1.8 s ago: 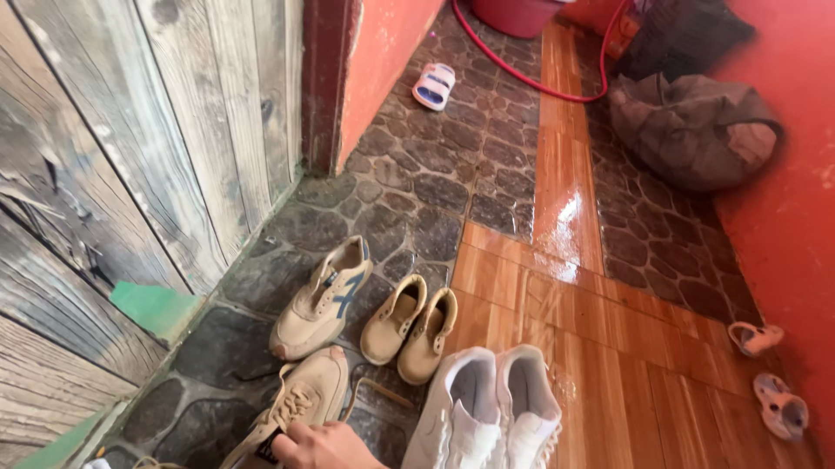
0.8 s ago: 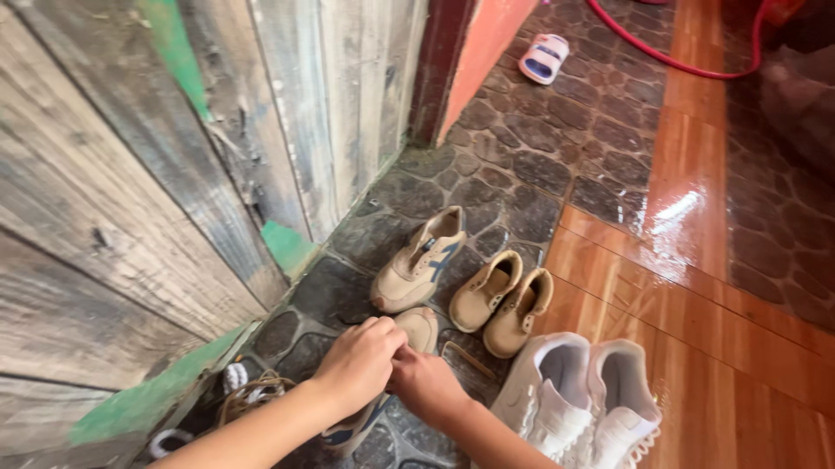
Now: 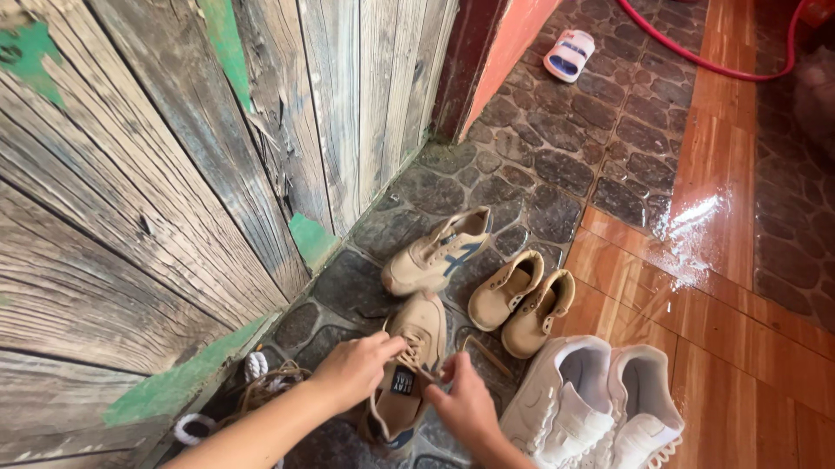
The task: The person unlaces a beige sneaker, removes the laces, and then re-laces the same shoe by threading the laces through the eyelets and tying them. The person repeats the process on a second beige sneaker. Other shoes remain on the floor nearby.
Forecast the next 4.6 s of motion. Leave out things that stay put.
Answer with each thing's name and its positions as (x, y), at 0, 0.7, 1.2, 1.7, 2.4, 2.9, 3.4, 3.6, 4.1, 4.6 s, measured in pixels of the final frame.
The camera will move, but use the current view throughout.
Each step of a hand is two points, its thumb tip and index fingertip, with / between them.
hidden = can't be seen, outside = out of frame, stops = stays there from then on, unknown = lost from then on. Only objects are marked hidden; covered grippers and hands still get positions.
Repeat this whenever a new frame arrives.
tan shoelace: (412, 352) (407, 352) (419, 370) (374, 350) (389, 348) (401, 346) (402, 350) (403, 354) (392, 351) (398, 356)
left hand: (378, 367)/(402, 348) (391, 347)/(387, 351) (408, 383)/(406, 361) (332, 310)/(329, 312) (406, 369)/(408, 365) (392, 377)/(386, 365) (386, 377)/(380, 378) (381, 378)/(378, 376) (390, 383)/(378, 384) (393, 382)/(380, 382)
right hand: (428, 387)/(447, 370) (433, 384)/(440, 380) (426, 394)/(434, 383) (430, 390)/(442, 384) (431, 385)/(441, 380) (421, 386)/(427, 362) (438, 374)/(435, 362) (443, 376)/(437, 372) (413, 372)/(411, 365) (420, 380)/(415, 356)

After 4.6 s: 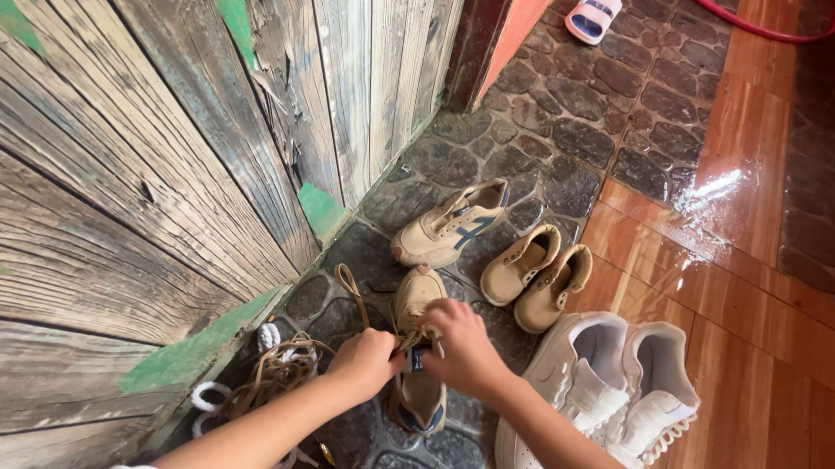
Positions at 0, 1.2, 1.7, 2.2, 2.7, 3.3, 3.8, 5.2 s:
beige sneaker with dark tongue label: (417, 354) (419, 356) (420, 359) (423, 354) (425, 354) (418, 357) (423, 354) (434, 360)
tan shoelace: (412, 335) (437, 335) (461, 306) (462, 307) (432, 331) (417, 334) (402, 329) (416, 328)
left hand: (404, 360)/(391, 359) (400, 359)/(391, 362) (426, 344)/(429, 321) (413, 337)/(426, 321) (403, 344)/(415, 336) (402, 347)/(386, 344) (365, 322)/(378, 327) (413, 342)/(397, 347)
right hand: (432, 358)/(426, 334) (493, 312)/(494, 307) (425, 358)/(441, 331) (440, 342)/(448, 330) (453, 345)/(444, 328) (437, 348)/(437, 318) (452, 350)/(442, 313) (447, 353)/(452, 330)

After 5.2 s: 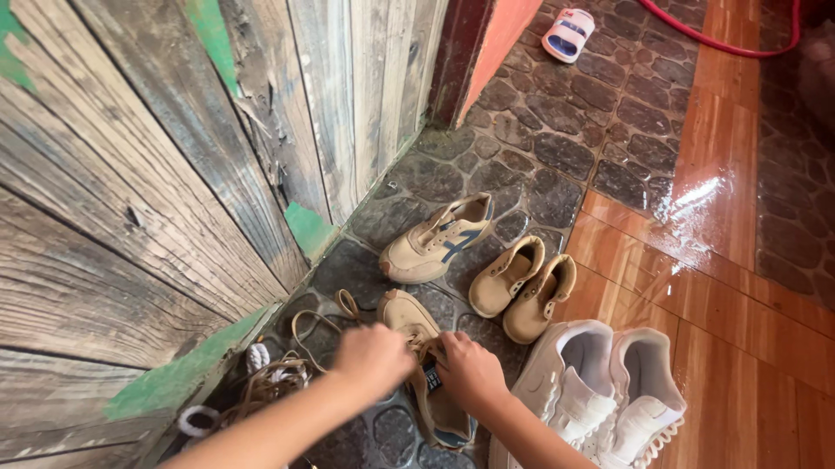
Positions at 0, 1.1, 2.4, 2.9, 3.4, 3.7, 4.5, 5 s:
beige sneaker with dark tongue label: (427, 373) (414, 367) (410, 368) (412, 372) (411, 372) (411, 375) (418, 376) (419, 375)
tan shoelace: (407, 341) (411, 340) (432, 341) (403, 346) (417, 342) (424, 341) (426, 342) (410, 339)
left hand: (404, 356)/(388, 361) (392, 369)/(381, 372) (388, 368)/(379, 374) (392, 373)/(379, 373) (398, 363)/(397, 333) (402, 359)/(415, 342) (408, 341)/(409, 321) (395, 340)/(397, 335)
right hand: (439, 365)/(443, 342) (428, 357)/(436, 332) (492, 316)/(501, 314) (420, 348)/(418, 350) (439, 349)/(447, 331) (426, 365)/(435, 344) (431, 364)/(441, 332) (433, 363)/(439, 330)

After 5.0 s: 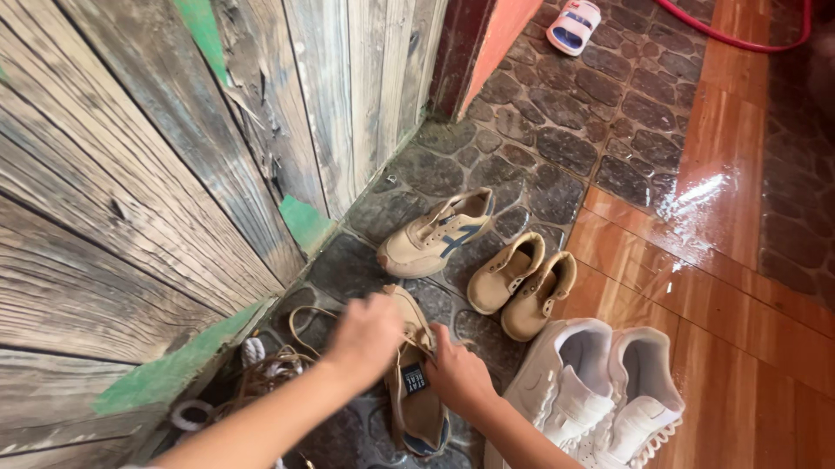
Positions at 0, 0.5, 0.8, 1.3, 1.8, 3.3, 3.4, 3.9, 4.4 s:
beige sneaker with dark tongue label: (415, 374) (414, 375) (416, 376) (410, 374) (409, 377) (400, 369) stops
tan shoelace: (406, 337) (406, 340) (410, 337) (352, 360) (320, 332) (402, 334) (397, 333) (408, 334) (390, 337)
left hand: (391, 338)/(393, 333) (401, 342)/(406, 340) (406, 347)/(406, 345) (299, 319)/(300, 320) (396, 384)/(389, 379) (377, 357)/(369, 361) stops
right hand: (429, 361)/(436, 328) (427, 363)/(433, 322) (432, 368)/(435, 320) (433, 367)/(437, 318) (425, 356)/(431, 345) (441, 324)/(447, 313) (415, 338)/(419, 318) (485, 309)/(487, 306) (412, 338)/(408, 336)

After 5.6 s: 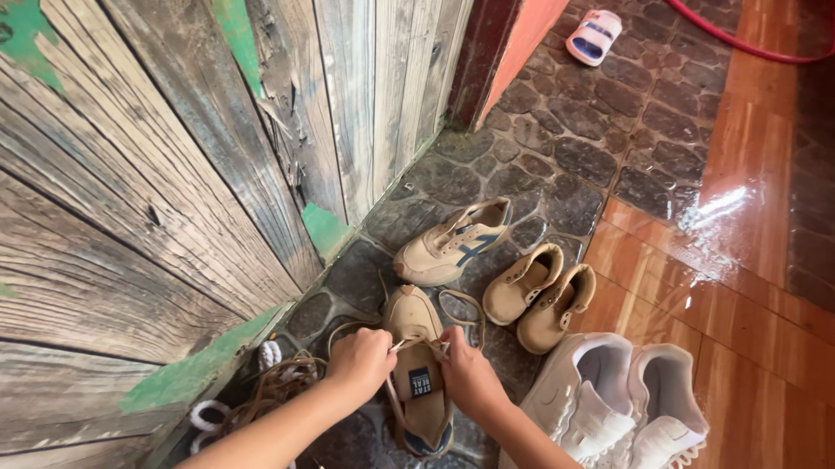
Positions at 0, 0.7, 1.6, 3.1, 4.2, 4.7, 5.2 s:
tan shoelace: (420, 340) (420, 335) (443, 336) (439, 340) (445, 326) (428, 336) (416, 335)
left hand: (391, 353)/(381, 356) (396, 352)/(389, 354) (396, 352)/(392, 356) (394, 352)/(387, 358) (404, 346)/(421, 343) (397, 345)/(387, 344) (370, 305)/(374, 313)
right hand: (441, 361)/(445, 337) (442, 326)/(446, 319) (488, 308)/(490, 301) (471, 310)/(466, 311) (439, 363)/(449, 340) (438, 364)/(445, 339) (431, 365)/(437, 335)

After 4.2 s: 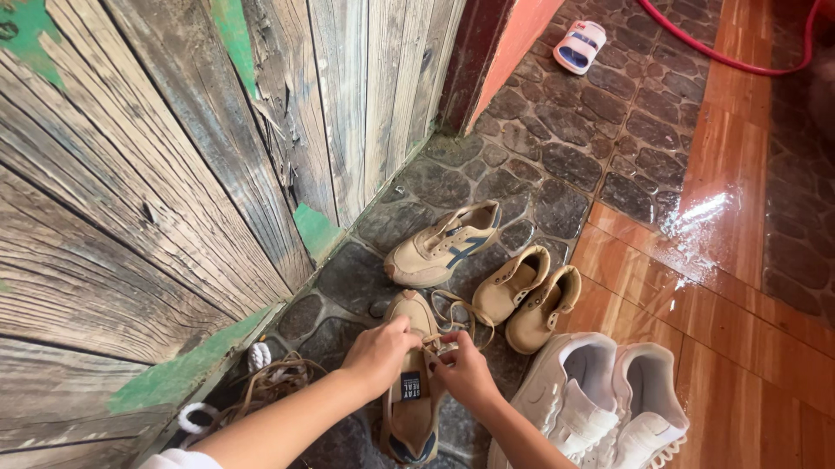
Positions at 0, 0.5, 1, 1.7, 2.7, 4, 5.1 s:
tan shoelace: (441, 328) (424, 338) (413, 338) (385, 334) (387, 331) (368, 323) (373, 328)
left hand: (401, 348)/(417, 345) (394, 347)/(383, 346) (367, 308)/(370, 316) (341, 295)/(341, 297) (326, 291)/(335, 288) (408, 389)/(389, 392) (397, 385)/(384, 388)
right hand: (435, 366)/(444, 343) (434, 366)/(441, 342) (427, 368)/(433, 338) (427, 365)/(434, 335) (428, 372)/(453, 319) (413, 339)/(413, 331) (410, 330)/(399, 325)

